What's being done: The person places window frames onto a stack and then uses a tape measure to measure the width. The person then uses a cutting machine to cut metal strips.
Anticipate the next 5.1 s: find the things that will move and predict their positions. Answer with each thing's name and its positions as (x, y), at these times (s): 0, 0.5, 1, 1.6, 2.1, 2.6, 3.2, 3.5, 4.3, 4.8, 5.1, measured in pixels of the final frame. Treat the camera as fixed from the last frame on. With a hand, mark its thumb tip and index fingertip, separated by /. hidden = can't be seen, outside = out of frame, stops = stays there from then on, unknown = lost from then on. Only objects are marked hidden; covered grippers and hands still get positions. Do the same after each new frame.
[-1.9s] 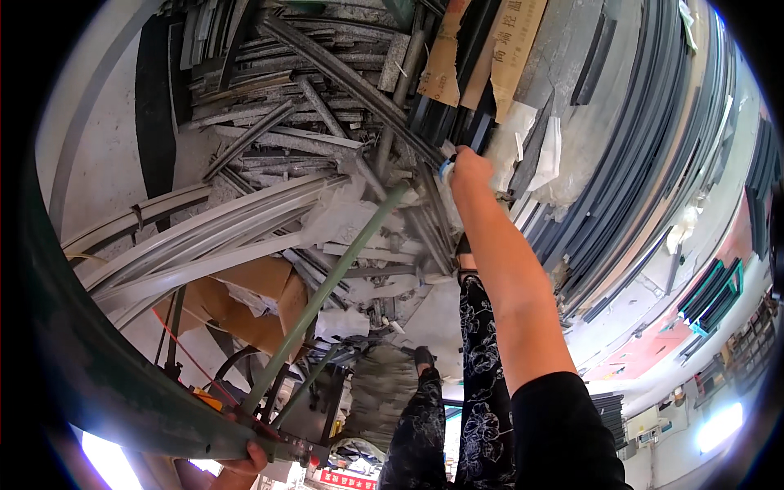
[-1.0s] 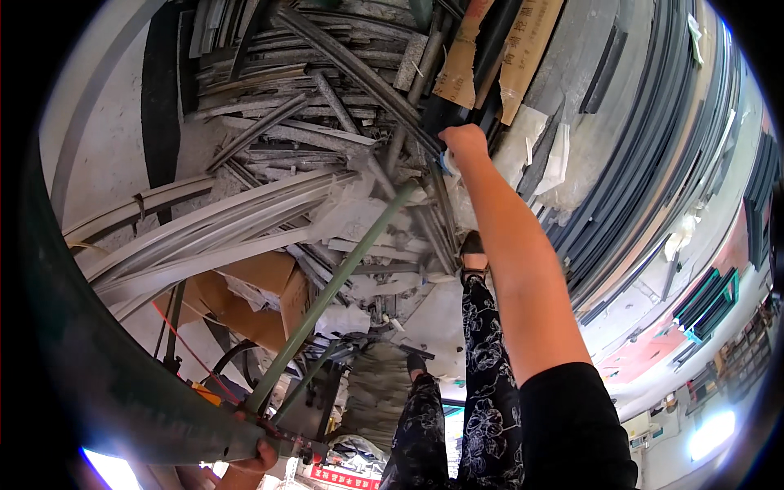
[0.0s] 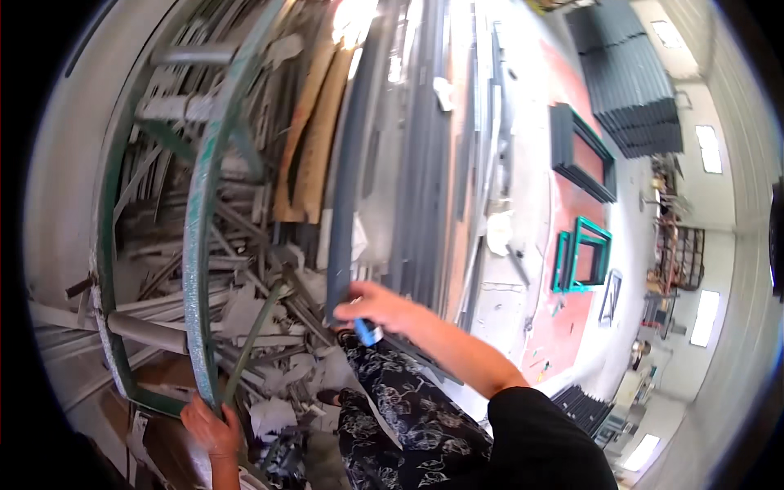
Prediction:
long dark gray metal strip: (348, 165) (343, 235) (342, 360) (398, 450) outside (371, 447) (339, 382) (344, 356) (359, 356) (391, 393) (405, 369)
small tape measure: (368, 331) outside outside outside outside stops
left hand: (220, 408)/(193, 392) (306, 410)/(268, 394) (349, 476)/(330, 470) outside outside outside outside outside outside outside outside
right hand: (337, 315)/(337, 300) outside/(337, 482) (394, 473)/(394, 475) outside outside (323, 341)/(381, 296) (323, 482)/(331, 480) (334, 376)/(330, 394) (338, 403)/(347, 410) (360, 480)/(366, 481) (367, 462)/(373, 462)

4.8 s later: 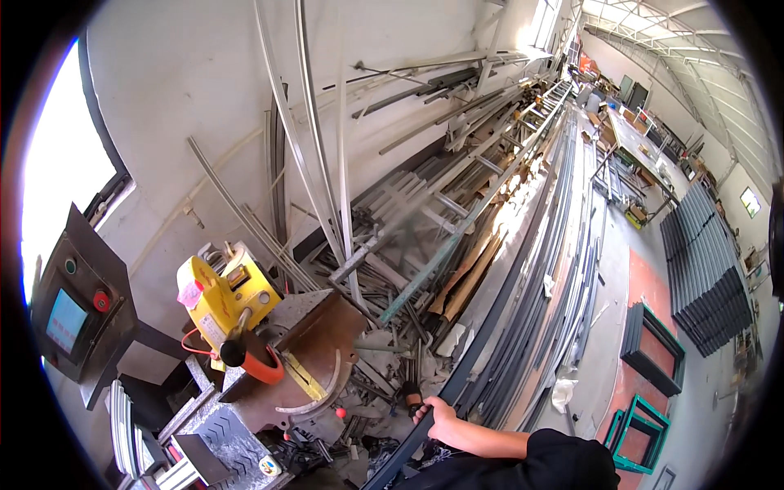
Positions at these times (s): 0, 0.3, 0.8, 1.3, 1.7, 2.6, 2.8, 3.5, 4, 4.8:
long dark gray metal strip: (481, 339) (491, 332) (482, 273) (479, 271) (482, 269) (454, 278) (449, 265) (413, 310) (418, 293) (397, 277)
left hand: outside outside (364, 450)/(356, 448) (387, 417)/(370, 410) (324, 488)/(312, 484) (300, 477)/(282, 463) (291, 462)/(276, 456) (346, 402)/(332, 399) (324, 410)/(316, 409) (310, 386)/(297, 390)
right hand: (425, 400)/(426, 405) (443, 381)/(445, 385) (468, 275)/(468, 280) (436, 313)/(435, 321) (460, 278)/(459, 286) (431, 291)/(431, 301) (424, 278)/(423, 288) (389, 324)/(389, 326) (415, 293)/(413, 300) (393, 293)/(385, 281)

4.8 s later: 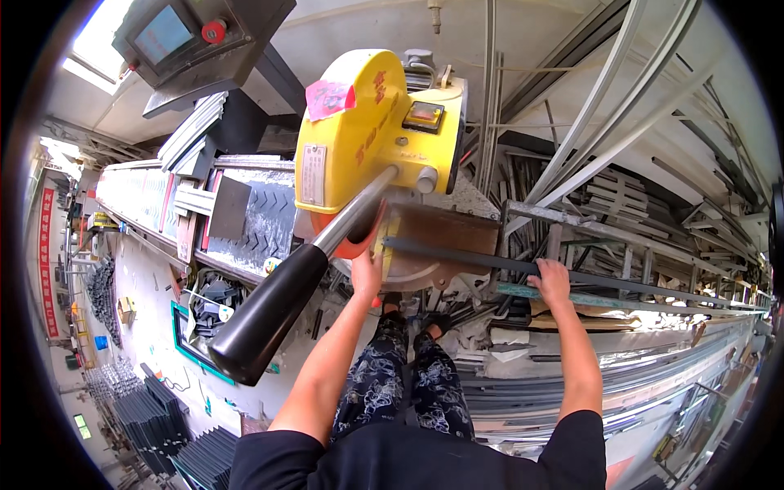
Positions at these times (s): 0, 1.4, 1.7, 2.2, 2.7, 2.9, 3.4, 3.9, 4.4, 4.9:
long dark gray metal strip: (551, 272) (549, 249) (547, 247) (551, 249) (559, 250) (563, 250) (555, 251) stops
left hand: (382, 255)/(369, 245) (390, 220)/(383, 218) (393, 222)/(387, 224) (390, 220)/(388, 225) (384, 222)/(388, 226) (392, 232)/(390, 235) (467, 147)/(450, 113) (454, 141)/(427, 119) (458, 143)/(437, 113) (387, 277)/(333, 208)
right hand: (532, 278)/(540, 261) (524, 251)/(531, 238) (524, 254)/(530, 237) (513, 253)/(526, 243) (501, 250)/(520, 240) (500, 250)/(518, 241) (496, 246)/(514, 238) stops

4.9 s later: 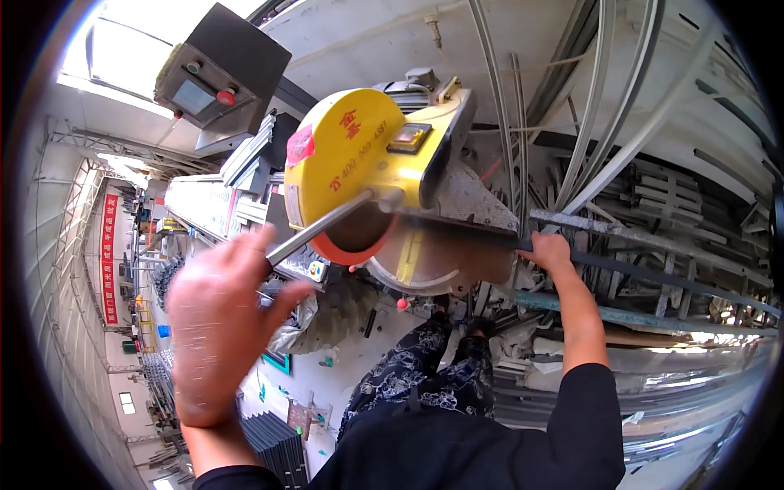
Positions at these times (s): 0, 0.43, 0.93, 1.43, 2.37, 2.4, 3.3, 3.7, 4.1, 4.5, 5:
long dark gray metal strip: (582, 257) (582, 256) (577, 257) (504, 243) (588, 261) (589, 262) (593, 260) (593, 259) stops
yellow miter saw head with lever handle: (355, 159) (356, 170) (356, 206) (355, 209) (363, 218) (363, 217) (368, 216) (369, 218) (371, 221) (375, 223) (376, 225)
left hand: (298, 279)/(264, 237) (252, 307)/(266, 273) (345, 372)/(340, 355) (360, 366)/(354, 353) (363, 372)/(358, 358) (363, 372)/(358, 358) (371, 369)/(364, 349) (374, 369)/(366, 350) (377, 368)/(369, 350) (383, 368)/(372, 349) (386, 366)/(376, 350)

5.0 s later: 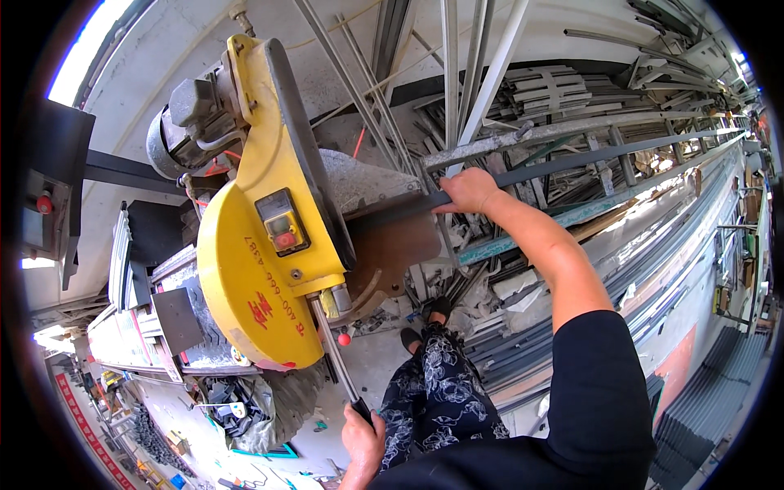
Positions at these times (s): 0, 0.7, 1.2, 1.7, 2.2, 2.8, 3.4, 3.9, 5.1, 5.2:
long dark gray metal strip: (514, 175) (514, 179) (514, 181) (503, 189) (503, 189) hidden hidden hidden (283, 280) (264, 287)
yellow miter saw head with lever handle: (270, 272) (239, 258) (179, 210) (202, 208) stops
left hand: (375, 414)/(352, 405) outside/(296, 464) unknown
right hand: (438, 212)/(456, 191) (441, 215)/(457, 193) (441, 217)/(456, 196) (411, 264)/(414, 241) (298, 299)/(297, 273) (304, 289)/(302, 262) (247, 402)/(241, 384) (448, 209)/(461, 192) (319, 275)/(318, 264) (292, 282)/(292, 272)

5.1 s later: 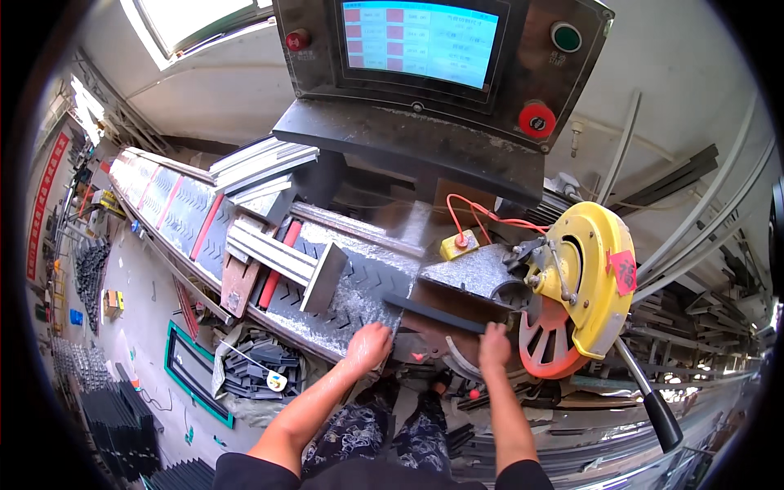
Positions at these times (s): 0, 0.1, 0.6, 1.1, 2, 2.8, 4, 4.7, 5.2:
long dark gray metal strip: (472, 326) (458, 322) (442, 309) (450, 294) (467, 294) (467, 301) (600, 342) (608, 344) (453, 294)
yellow miter saw head with lever handle: (582, 282) (582, 282) (582, 282) (582, 282) (582, 282) (536, 317) (519, 301) (521, 302) (530, 311)
left hand: (391, 339)/(386, 338) (394, 324)/(390, 322) (389, 297)/(389, 286) (391, 286)/(391, 277) (418, 295)/(413, 285) (408, 292)/(404, 279) (400, 280)/(396, 266) (400, 279)/(396, 264) (404, 284)/(398, 271)
right hand: (482, 337)/(491, 329) (460, 328)/(468, 322) (444, 313)/(451, 307) (480, 309)/(471, 315) (679, 397)/(704, 363) (501, 451)/(513, 454) (483, 434)/(493, 435) (481, 431)/(491, 432) (492, 443)/(503, 446)

